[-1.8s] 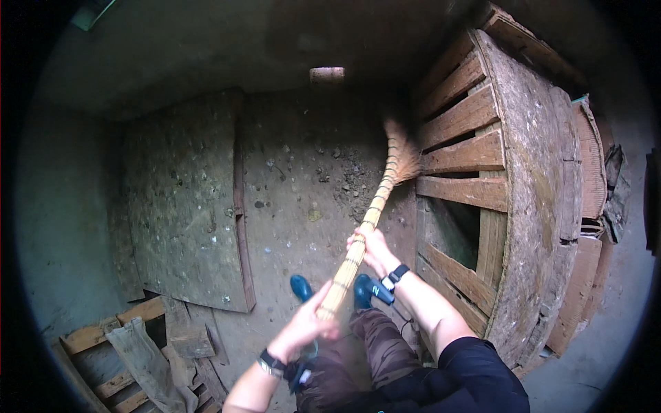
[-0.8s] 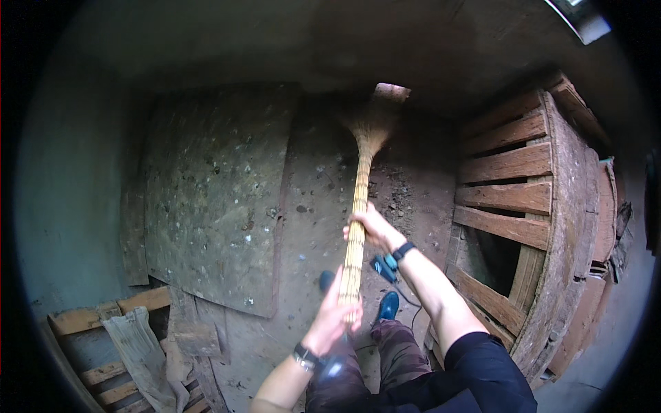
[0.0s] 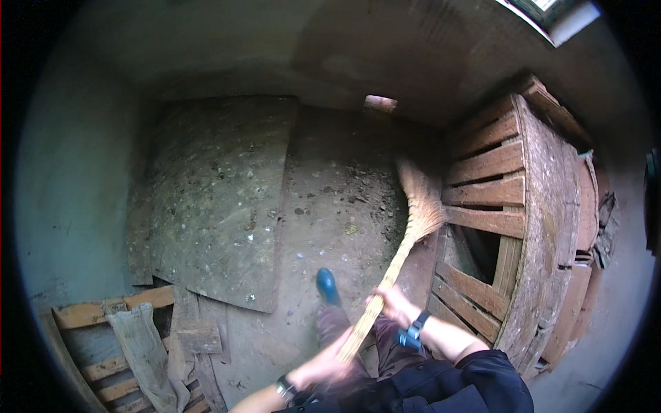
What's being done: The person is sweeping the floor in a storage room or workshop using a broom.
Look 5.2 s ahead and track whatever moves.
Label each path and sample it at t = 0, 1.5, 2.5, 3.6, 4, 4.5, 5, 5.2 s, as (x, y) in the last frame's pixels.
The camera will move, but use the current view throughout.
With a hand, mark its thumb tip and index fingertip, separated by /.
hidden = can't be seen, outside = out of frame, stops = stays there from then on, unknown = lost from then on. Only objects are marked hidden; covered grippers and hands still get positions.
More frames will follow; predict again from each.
straw broom: (401, 255) (413, 293) (369, 376) (259, 382) (237, 379) (211, 356) (243, 317) (224, 305)
left hand: (354, 365)/(353, 327) (353, 402)/(354, 370) outside outside outside outside outside/(272, 399) outside/(250, 399)
right hand: (376, 287)/(381, 283) (371, 331)/(372, 332) (354, 378)/(355, 376) (288, 395)/(291, 396) (273, 403)/(275, 402) (250, 391)/(253, 390) (267, 347)/(269, 347) (256, 335)/(258, 337)

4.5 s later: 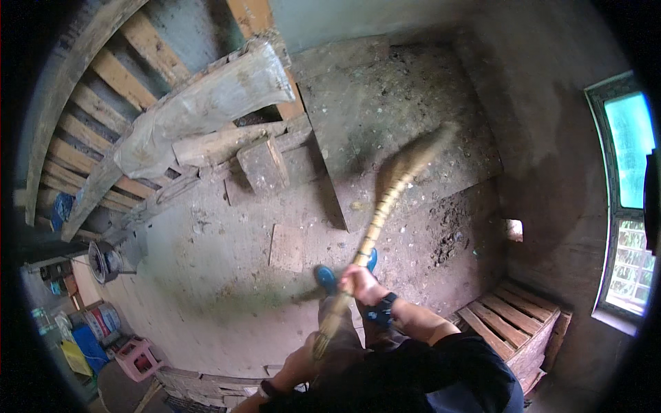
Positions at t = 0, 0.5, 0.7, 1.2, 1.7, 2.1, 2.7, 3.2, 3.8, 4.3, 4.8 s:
straw broom: (384, 209) (442, 221) (469, 207) (342, 94) (426, 98) (382, 55) (429, 49) (459, 91) (476, 81) (489, 104) (473, 107)
left hand: (333, 357)/(317, 333) (378, 327)/(375, 296) (393, 307)/(397, 284) (331, 232)/(306, 191) (327, 171)/(344, 139) (359, 136)/(347, 105) (389, 97)/(390, 71) (413, 113)/(413, 97) (463, 111)/(459, 90) (451, 126)/(459, 102) (445, 165)/(440, 132)
right hand: (345, 268)/(348, 270) (409, 251)/(410, 253) (426, 238)/(427, 241) (320, 137)/(321, 139) (378, 133)/(381, 133) (359, 83)/(359, 86) (401, 65)/(403, 67) (424, 101)/(433, 105) (457, 87)/(457, 88) (455, 106)/(458, 111) (447, 122)/(448, 124)

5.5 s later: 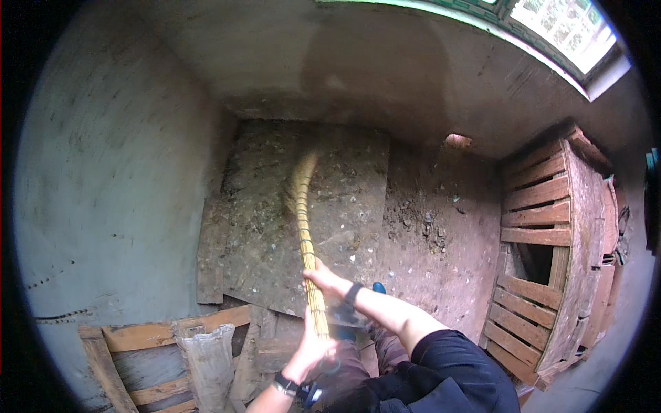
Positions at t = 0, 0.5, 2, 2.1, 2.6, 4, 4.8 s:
straw broom: (305, 232) (393, 228) (469, 359) (469, 383) outside outside outside
small square wooden board: (373, 366) (373, 366) (373, 366) (373, 366) (373, 366) (373, 366) (355, 370)
left hand: (336, 343)/(309, 308) (379, 355)/(370, 317) outside/(456, 403) outside outside outside outside
right hand: (304, 274)/(308, 261) (373, 278)/(378, 272) (453, 364)/(455, 363) (462, 377)/(463, 377) outside (364, 380)/(362, 375) (357, 361)/(351, 355)

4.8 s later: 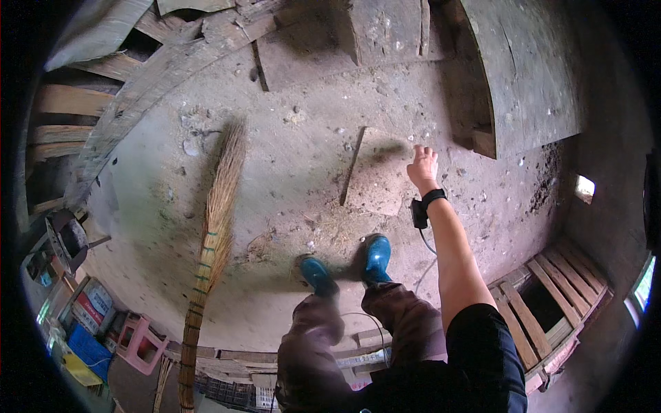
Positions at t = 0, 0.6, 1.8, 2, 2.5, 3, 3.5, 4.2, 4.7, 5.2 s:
straw broom: (207, 263) (206, 279) (221, 279) (222, 279) (218, 308) outside outside (166, 407) outside outside
small square wooden board: (378, 171) (363, 201) (345, 227) (343, 230) (355, 204) outside stops
left hand: outside/(178, 410) outside outside outside outside outside outside outside outside outside
right hand: (415, 163)/(416, 143) (390, 204)/(395, 186) (366, 216)/(369, 204) (357, 229)/(358, 216) (375, 241)/(374, 231) (428, 372)/(409, 351) outside (184, 409)/(186, 405) outside outside/(209, 409)

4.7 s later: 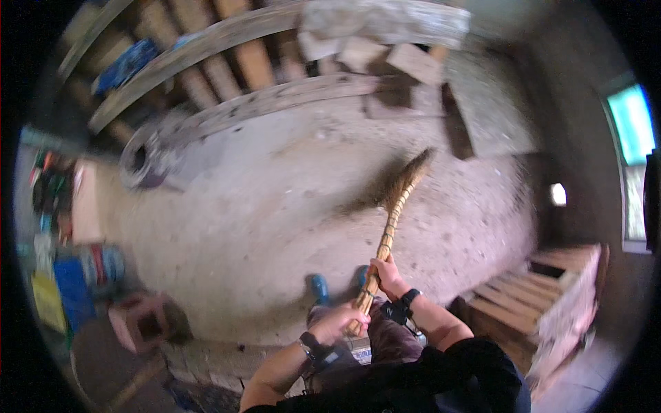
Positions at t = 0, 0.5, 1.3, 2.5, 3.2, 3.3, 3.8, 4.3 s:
straw broom: (390, 227) (304, 247) (363, 281) (258, 153) (305, 92) (288, 76) (357, 92) (446, 115)
left hand: (366, 318)/(368, 315) (297, 377)/(299, 365) (341, 362)/(343, 360) (245, 223)/(259, 226) (228, 141)/(237, 148) (245, 114)/(249, 119) (305, 113)/(306, 120) (452, 137)/(444, 142)
right hand: (370, 259)/(376, 255) (281, 295)/(294, 276) (349, 300)/(355, 294) (242, 180)/(256, 172) (270, 127)/(286, 127) (264, 105)/(274, 105) (316, 112)/(327, 115) (417, 132)/(418, 134)

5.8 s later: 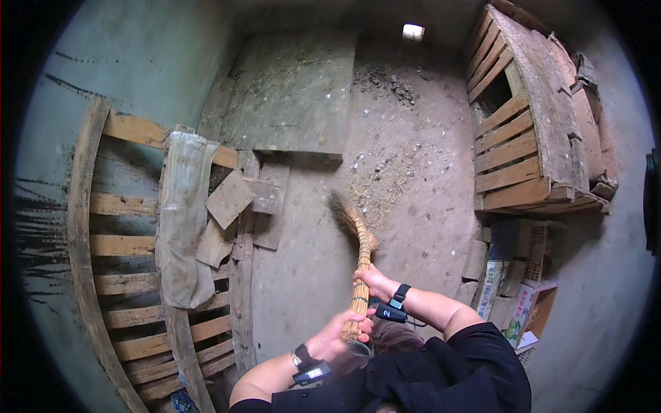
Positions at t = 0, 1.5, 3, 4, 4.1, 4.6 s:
straw broom: (364, 256) (372, 233) (431, 239) (422, 240) (422, 186) (415, 130)
left hand: (358, 316)/(373, 312) (334, 247)/(335, 248) (394, 263)/(382, 268) (396, 207)/(393, 213) (386, 156)/(382, 163) (352, 74)/(350, 82)
right hand: (351, 277)/(358, 267) (491, 212)/(488, 205) (408, 239)/(405, 242) (397, 223)/(393, 223) (393, 176)/(389, 176) (378, 118)/(376, 122)

